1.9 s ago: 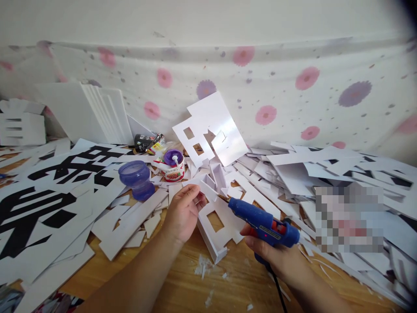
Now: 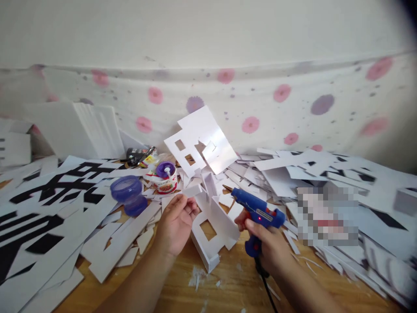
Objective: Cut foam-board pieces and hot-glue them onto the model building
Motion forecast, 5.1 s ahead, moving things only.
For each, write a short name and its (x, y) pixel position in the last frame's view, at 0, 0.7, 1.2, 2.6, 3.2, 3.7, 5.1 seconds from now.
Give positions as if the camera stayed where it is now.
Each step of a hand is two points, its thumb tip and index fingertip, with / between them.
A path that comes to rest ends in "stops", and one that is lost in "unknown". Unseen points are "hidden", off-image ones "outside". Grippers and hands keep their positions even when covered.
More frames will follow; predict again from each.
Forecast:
blue hot glue gun: (259, 211) (254, 205) (232, 192) (248, 203) (269, 214) (260, 220) (258, 221)
small white foam-board strip: (192, 191) (258, 243) (230, 217) (245, 232) (209, 194) (205, 199) (203, 198)
left hand: (188, 198)/(184, 201) (254, 243)/(257, 242) (228, 219)/(230, 215) (241, 234)/(244, 237) (205, 197)/(201, 199) (200, 202)/(197, 205) (198, 200)/(195, 203)
right hand: (245, 222)/(240, 221) (255, 214)/(234, 213) (272, 206)/(272, 199) (258, 216)/(239, 209) (257, 221)/(250, 222) (247, 230)/(243, 233) (246, 230)/(244, 231)

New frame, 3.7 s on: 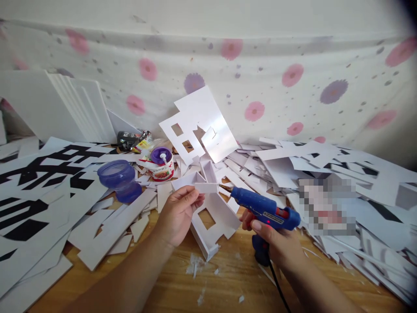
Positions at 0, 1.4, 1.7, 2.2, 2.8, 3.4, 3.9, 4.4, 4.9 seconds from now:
blue hot glue gun: (266, 211) (262, 212) (261, 211) (294, 184) (285, 184) stops
small white foam-board strip: (205, 188) (203, 186) (202, 185) (218, 201) (204, 210) (209, 220) (213, 220) (215, 221) (218, 226)
left hand: (200, 190)/(196, 194) (198, 188)/(194, 191) (196, 188)/(193, 191) (208, 199)/(208, 201) (209, 220)/(212, 224) (211, 227)/(218, 232) (218, 230)/(225, 233) (218, 231)/(225, 234) (224, 231)/(227, 240)
right hand: (252, 222)/(246, 224) (250, 222)/(246, 221) (246, 222)/(245, 223) (281, 188)/(277, 194) (272, 187)/(270, 193) stops

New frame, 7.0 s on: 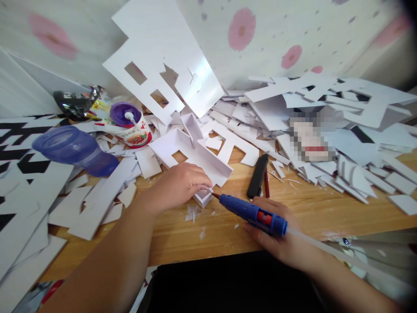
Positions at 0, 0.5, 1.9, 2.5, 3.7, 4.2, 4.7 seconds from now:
blue hot glue gun: (253, 215) (273, 208) (275, 204) (272, 207) (258, 213) (251, 214) (245, 216)
left hand: (210, 184)/(212, 191) (210, 185)/(211, 194) (214, 182)/(213, 193) (201, 171)/(207, 171) (181, 149)/(187, 151) (187, 152)/(192, 156) (189, 152)/(193, 154)
right hand: (249, 223)/(258, 230) (256, 218)/(265, 222) (261, 209)/(268, 220) (260, 216)/(260, 213) (245, 226)/(251, 219) (242, 225)/(249, 225) (239, 226)/(248, 228)

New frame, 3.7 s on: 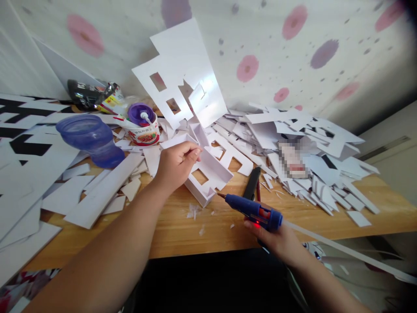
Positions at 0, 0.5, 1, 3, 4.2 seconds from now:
blue hot glue gun: (254, 212) (251, 210) (252, 211) (276, 135) (332, 144)
small white foam-board strip: (206, 188) (206, 188) (206, 188) (205, 187) (191, 194)
white foam-board model building: (204, 169) (204, 169) (204, 169) (201, 158) (201, 164)
left hand: (199, 150)/(202, 153) (202, 154)/(204, 158) (202, 154)/(204, 156) (207, 179)/(206, 186) (174, 163)/(175, 164)
right hand: (244, 221)/(247, 218) (240, 222)/(245, 223) (237, 223)/(244, 226) (270, 154)/(265, 158) (281, 150)/(273, 157)

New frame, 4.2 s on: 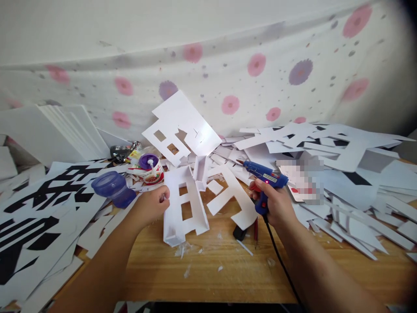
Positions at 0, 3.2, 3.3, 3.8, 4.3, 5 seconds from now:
blue hot glue gun: (266, 178) outside stops
white foam-board rectangle: hidden (265, 217) (234, 217) (185, 213) (187, 220) (187, 223)
right hand: (255, 179)/(254, 185) (276, 219)/(274, 218) (243, 221)/(240, 220) (189, 212)/(191, 216) (193, 219)/(196, 223) (193, 221)/(195, 225)

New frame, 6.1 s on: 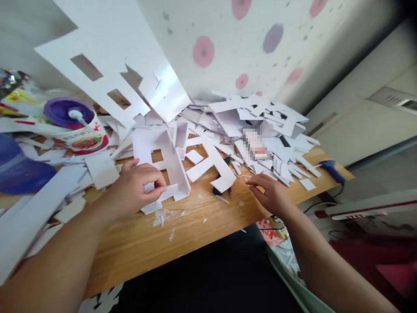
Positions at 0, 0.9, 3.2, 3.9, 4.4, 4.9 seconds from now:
white foam-board model building: (160, 165) (154, 163) (155, 163) (155, 163) (153, 164) (150, 164)
black utility knife: (219, 186) (219, 186) (240, 189) (222, 197) (212, 193) (197, 194)
right hand: (250, 187)/(244, 186) (232, 183)/(221, 178) (245, 201)/(248, 188) (204, 206)/(210, 192) (192, 200)/(189, 194) (180, 200)/(178, 194)

